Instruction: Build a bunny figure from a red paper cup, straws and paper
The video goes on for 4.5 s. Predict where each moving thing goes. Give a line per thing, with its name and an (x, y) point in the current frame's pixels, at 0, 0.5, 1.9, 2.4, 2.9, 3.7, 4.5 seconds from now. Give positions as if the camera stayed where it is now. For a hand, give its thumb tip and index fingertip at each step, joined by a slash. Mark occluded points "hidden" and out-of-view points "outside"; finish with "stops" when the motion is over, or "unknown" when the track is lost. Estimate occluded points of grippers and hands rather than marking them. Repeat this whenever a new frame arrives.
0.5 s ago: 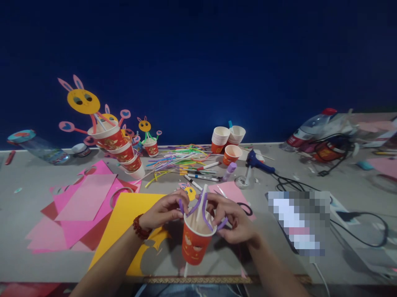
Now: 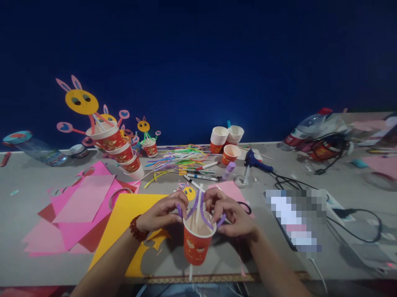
red paper cup with purple and white straws: (198, 237) (199, 236) (199, 215) (198, 212) (198, 205) (199, 200) (199, 200)
blue hot glue gun: (256, 162) (256, 162) (254, 161) (259, 155) (255, 169) (236, 236) (229, 232)
left hand: (182, 219)/(186, 219) (182, 223)/(186, 225) (181, 214)/(184, 213) (181, 213)/(183, 210) (184, 217)/(187, 213) (192, 219)/(195, 212) (192, 220)/(193, 210)
right hand: (216, 233)/(216, 226) (219, 233)/(213, 223) (260, 163)/(260, 157) (261, 159)/(261, 156) unknown

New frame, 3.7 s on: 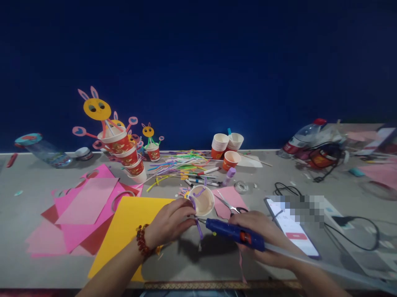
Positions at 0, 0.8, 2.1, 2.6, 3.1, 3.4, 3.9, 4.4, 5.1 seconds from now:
red paper cup with purple and white straws: (202, 202) (201, 202) (200, 202) (199, 201) (199, 202) (201, 202) (201, 201) (206, 216) (201, 218)
blue hot glue gun: (237, 234) (231, 230) (278, 205) (262, 164) (257, 165) stops
left hand: (195, 221)/(197, 214) (195, 221)/(196, 213) (192, 219)/(194, 214) (189, 216)/(193, 214) (189, 216)/(193, 214) (190, 219)/(194, 215) (190, 218)/(194, 215) (189, 216)/(189, 214) (186, 203)/(189, 197)
right hand: (235, 243)/(230, 233) (230, 240)/(234, 235) (258, 204)/(253, 205) (262, 169)/(264, 165) (263, 168)/(260, 163) (259, 166)/(257, 163) (204, 217)/(196, 219) (212, 218)/(208, 186) (201, 229)/(201, 196)

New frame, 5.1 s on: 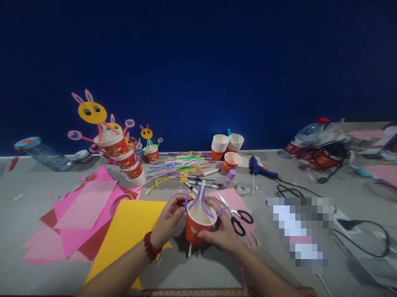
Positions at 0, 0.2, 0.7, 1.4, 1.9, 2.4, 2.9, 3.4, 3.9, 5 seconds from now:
left hand: (184, 207)/(188, 201) (182, 206)/(181, 207) (196, 227)/(185, 198) (196, 234)/(184, 202) (199, 236)/(190, 204) (198, 234)/(190, 202) (199, 234)/(193, 203) (200, 239)/(194, 206) (198, 230)/(192, 204) (198, 230)/(194, 206)
right hand: (199, 235)/(200, 200) (196, 233)/(200, 201) (192, 223)/(199, 198) (227, 211)/(207, 200) (209, 212)/(206, 208) (210, 210)/(205, 206) (212, 212)/(206, 205) (212, 216)/(207, 207) (213, 209)/(209, 200) (213, 202)/(215, 205)

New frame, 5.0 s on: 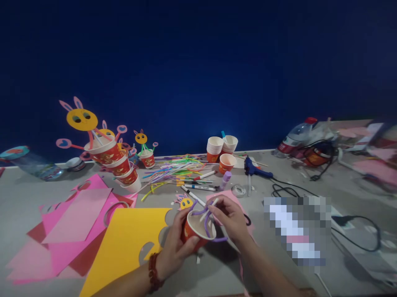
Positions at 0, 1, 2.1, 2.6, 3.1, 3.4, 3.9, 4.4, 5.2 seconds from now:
red paper cup with purple and white straws: (199, 229) (199, 231) (199, 231) (197, 229) (195, 229) (188, 220) (191, 222) (195, 224) (201, 242)
left hand: (195, 236)/(190, 211) (198, 242)/(189, 212) (198, 243)/(189, 212) (196, 238)/(188, 210) (192, 234)/(186, 208) (184, 219)/(178, 202) (187, 231)/(175, 208) (175, 220)/(180, 209) (181, 231)/(187, 228)
right hand: (209, 206)/(211, 208) (211, 208)/(211, 209) (215, 208)/(212, 210) (208, 206)/(210, 207) (215, 196)/(205, 194) (206, 221)/(196, 206) (188, 240)/(189, 203) (196, 238)/(192, 209) (211, 256)/(193, 218)

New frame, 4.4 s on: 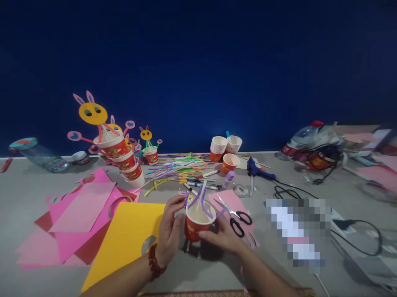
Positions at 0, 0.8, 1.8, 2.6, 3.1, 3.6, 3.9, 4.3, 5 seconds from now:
red paper cup with purple and white straws: (198, 220) (204, 237) (204, 239) (203, 236) (201, 235) (201, 232) (199, 229) (194, 216) (157, 191)
left hand: (180, 215)/(185, 205) (186, 226)/(191, 223) (187, 229)/(192, 223) (187, 231)/(191, 227) (185, 229)/(188, 227) (185, 221)/(192, 204) (184, 214)/(184, 207) (188, 217)/(183, 200) (164, 188)/(150, 177)
right hand: (200, 234)/(196, 206) (214, 251)/(197, 214) (217, 255)/(195, 216) (213, 255)/(196, 213) (211, 253)/(196, 212) (209, 248)/(196, 210) (204, 243)/(195, 212) (191, 228)/(189, 205) (213, 200)/(208, 201)

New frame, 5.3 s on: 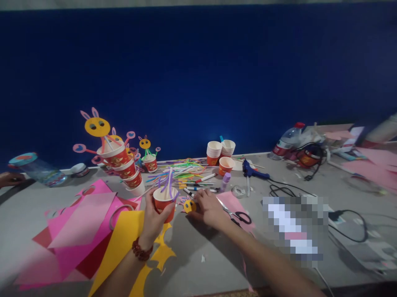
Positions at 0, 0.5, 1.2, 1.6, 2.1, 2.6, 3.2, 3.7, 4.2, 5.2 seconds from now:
red paper cup with purple and white straws: (165, 203) (166, 204) (184, 224) (181, 224) (183, 225) (186, 229) (180, 222) (178, 211) (180, 211) hidden
yellow paper bunny head: (189, 206) (187, 210) (202, 200) (203, 200) (203, 198) (204, 204) (199, 197) (206, 193) stops
left hand: (170, 200)/(158, 189) (170, 201)/(159, 190) (188, 235)/(180, 205) (179, 228)/(184, 203) (180, 227)/(184, 201) (183, 225)/(190, 205) (175, 211)/(188, 206) (185, 217)/(168, 198) (187, 218)/(170, 198) unknown
right hand: (190, 213)/(193, 201) (191, 205)/(197, 205) (204, 202)/(209, 205) (201, 207)/(205, 206) (204, 204)/(205, 205) (208, 204)/(209, 207) (203, 204)/(204, 204) (207, 199)/(209, 200) stops

